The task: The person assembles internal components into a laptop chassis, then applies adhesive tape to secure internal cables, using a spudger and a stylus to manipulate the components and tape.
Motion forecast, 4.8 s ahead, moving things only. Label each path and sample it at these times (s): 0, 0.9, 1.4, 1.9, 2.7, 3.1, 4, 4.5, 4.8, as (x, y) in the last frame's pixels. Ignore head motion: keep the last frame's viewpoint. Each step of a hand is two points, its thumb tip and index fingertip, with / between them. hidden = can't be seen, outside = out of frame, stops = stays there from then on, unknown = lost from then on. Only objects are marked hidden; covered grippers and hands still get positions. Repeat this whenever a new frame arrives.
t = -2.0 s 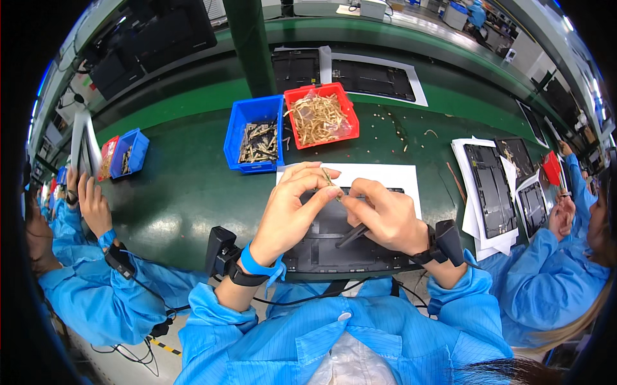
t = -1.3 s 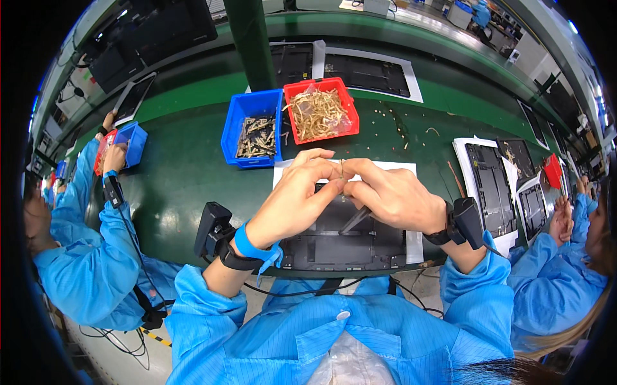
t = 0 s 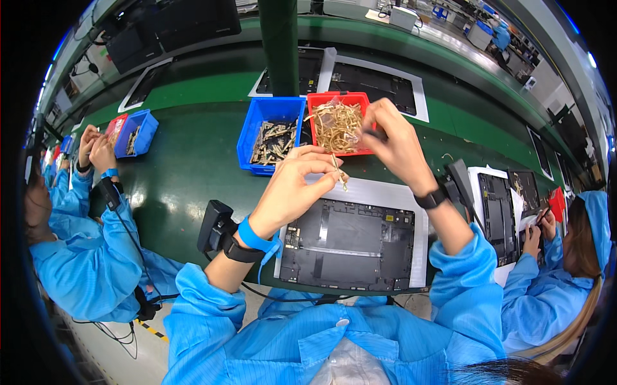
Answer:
black tweezers: (377, 136) (367, 218) (383, 195) (377, 200) hidden hidden (383, 275) (380, 203) (366, 200)
thin adhesive flex strip: (339, 172) (343, 186) (345, 178) (350, 193) (342, 202) (340, 215) (339, 220) (342, 204) (329, 202)
left hand: (334, 179)/(341, 175) (337, 193)/(337, 178) (334, 180)/(334, 172) (335, 186)/(334, 181) (333, 201)/(333, 202) (320, 213)/(319, 212) (321, 228)/(321, 223) (311, 241)/(306, 212) (314, 234)/(315, 214)
right hand: (361, 142)/(360, 124) (352, 192)/(354, 181) (358, 183)/(358, 173) (357, 196)/(355, 181) (355, 175)/(359, 163) (360, 199)/(364, 196) (355, 250)/(353, 243) (357, 208)/(359, 202) (344, 204)/(348, 200)

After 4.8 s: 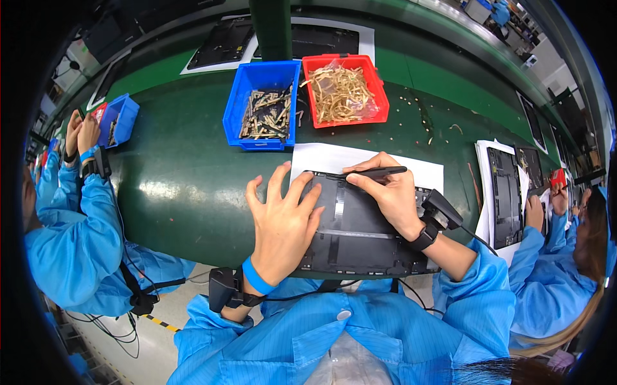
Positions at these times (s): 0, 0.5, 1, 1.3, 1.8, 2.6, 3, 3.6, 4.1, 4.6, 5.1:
black tweezers: (374, 172) (373, 175) (371, 174) (389, 177) (383, 175) (380, 179) (388, 173) (389, 183) (392, 176) (387, 182) (385, 186)
thin adhesive flex strip: (333, 175) (331, 175) (331, 174) (339, 175) (338, 174) (339, 174) (341, 175) (342, 175) (343, 175) (346, 176) (349, 176)
left hand: (316, 211)/(318, 189) (319, 209)/(324, 185) (320, 202)/(327, 179) (320, 203)/(333, 181) (320, 203)/(330, 178) (320, 202)/(335, 179) (324, 201)/(343, 181) (324, 201)/(341, 181) (322, 202)/(341, 180) (326, 201)/(347, 180) (326, 202)/(349, 179)
right hand: (350, 177)/(353, 173) (348, 178)/(352, 173) (347, 179)/(352, 172) (365, 183)/(370, 172) (361, 178)/(363, 172) (360, 181)/(361, 173) (364, 178)/(367, 169) (365, 184)/(370, 176) (368, 176)/(374, 174) (367, 182)/(371, 173) (367, 186)/(370, 175)

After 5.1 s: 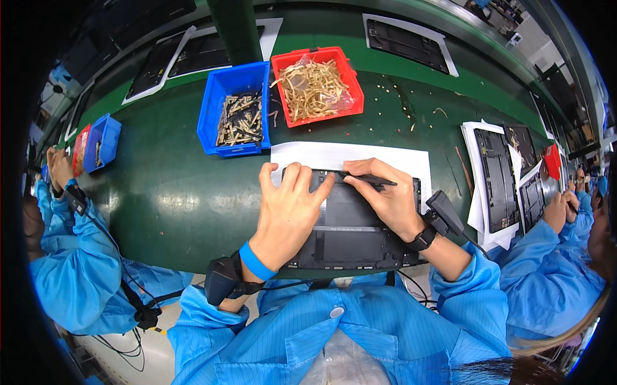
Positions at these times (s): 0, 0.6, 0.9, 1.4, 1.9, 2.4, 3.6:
black tweezers: (367, 179) (369, 193) (367, 219) (366, 232) (366, 232) (374, 205) (369, 233)
thin adhesive flex strip: (330, 172) (332, 174) (340, 178) (343, 180) (341, 183) (335, 178) (341, 183)
left hand: (310, 201)/(331, 176) (316, 177)/(325, 166) (340, 172)/(341, 167) (343, 177)/(346, 173) (337, 183)/(343, 177) (330, 169)/(328, 164) (340, 187)/(343, 178)
right hand: (350, 181)/(351, 170) (350, 189)/(356, 183) (354, 204)/(354, 197) (352, 210)/(355, 208) (351, 209)/(356, 211) (356, 196)/(362, 193) (352, 208)/(356, 210)

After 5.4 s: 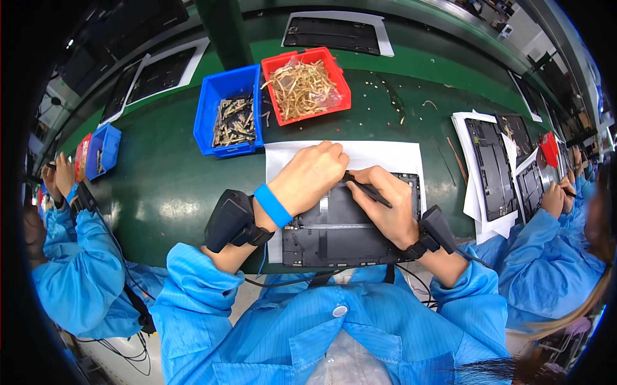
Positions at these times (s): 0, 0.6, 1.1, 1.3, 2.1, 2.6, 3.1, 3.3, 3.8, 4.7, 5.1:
black laptop chassis: (349, 219) (349, 219) (349, 219) (349, 219) (349, 219) (349, 219) (349, 214) (344, 208) (359, 228) (365, 236) (366, 241)
white foam sheet: (345, 205) (345, 205) (345, 205) (345, 205) (345, 205) (345, 205) (346, 203) (343, 201) (355, 228) (362, 243) (361, 244)
black tweezers: (368, 191) (365, 194) (363, 196) (363, 196) (333, 186) (332, 191) (378, 165) (377, 165) (389, 161) (393, 174) (393, 176)
left hand: (335, 172)/(331, 169) (312, 193)/(325, 177) (312, 198)/(323, 175) (310, 196)/(326, 174) (305, 199)/(318, 177) (304, 185)/(308, 173) (310, 165)/(308, 158) (298, 162)/(299, 150) (310, 165)/(315, 160) (302, 174)/(309, 166) (305, 176)/(310, 170)

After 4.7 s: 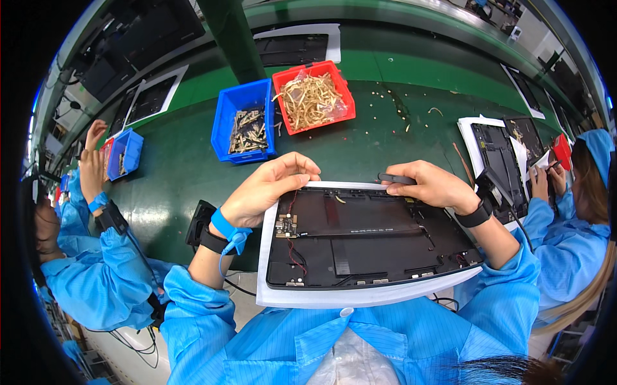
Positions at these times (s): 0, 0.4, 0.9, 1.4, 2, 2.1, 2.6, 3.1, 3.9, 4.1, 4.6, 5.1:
black laptop chassis: (364, 236) (364, 239) (368, 245) (384, 106) (378, 46) (363, 43) (322, 41) stops
white foam sheet: (362, 243) (360, 242) (368, 243) (380, 104) (381, 54) (373, 51) (341, 46) stops
black laptop chassis: (289, 50) (289, 50) (289, 50) (289, 50) (289, 50) (289, 50) (239, 53) (279, 16) (346, 224) (342, 228) stops
white foam sheet: (297, 46) (297, 46) (297, 46) (297, 46) (297, 46) (297, 46) (248, 48) (285, 17) (353, 209) (350, 214) stops
black tweezers: (397, 179) (398, 181) (392, 188) (444, 78) (365, 70) (354, 70) (309, 73) (351, 12) (414, 168) (425, 226) (375, 157) (363, 132)
thin adhesive flex strip: hidden hidden hidden hidden hidden hidden hidden hidden (265, 109) (316, 145) (339, 170) (315, 151)
left hand: (309, 178)/(316, 172) (312, 180)/(317, 175) (340, 221)/(340, 211) (251, 168)/(247, 165) (230, 142)/(234, 142) (222, 114)/(224, 115) (221, 106)/(224, 96) (253, 130)/(250, 127) (258, 113)/(255, 107) (310, 147)/(309, 146) (331, 171)/(324, 169) (287, 126)/(292, 138)
right hand: (387, 193)/(385, 185) (388, 190)/(385, 183) (399, 189)/(386, 181) (431, 81)/(433, 77) (406, 46)/(411, 47) (370, 40)/(379, 36) (310, 69)/(291, 64) (344, 17)/(338, 1) (432, 261)/(418, 254) (417, 240)/(413, 220) (344, 173)/(346, 169) (336, 153)/(337, 150)

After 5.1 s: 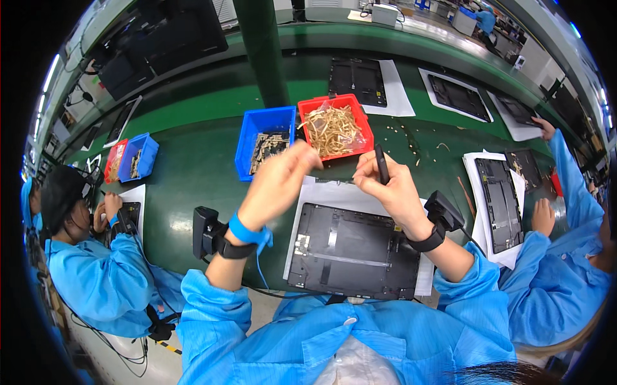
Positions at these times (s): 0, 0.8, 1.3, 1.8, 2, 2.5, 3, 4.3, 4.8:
black tweezers: (382, 166) (382, 180) (388, 194) (364, 251) (371, 250) (371, 240) (352, 126) (362, 124) (350, 201)
thin adhesive flex strip: (335, 181) (353, 190) (354, 197) (358, 190) (356, 193) (363, 193) (338, 173) (331, 163) (332, 177)
left hand: (312, 154)/(313, 165) (344, 202)/(348, 193) (343, 195)/(349, 194) (353, 205)/(349, 204) (352, 205)/(350, 204) (357, 204)/(355, 205) (333, 178)/(338, 182) (326, 175)/(327, 174) (331, 190)/(333, 178)
right hand: (356, 183)/(356, 181) (356, 193)/(357, 192) (360, 202)/(360, 199) (374, 226)/(369, 212) (372, 227)/(365, 214) (372, 216)/(371, 206) (364, 128)/(355, 107) (354, 137)/(352, 122) (343, 185)/(337, 167)

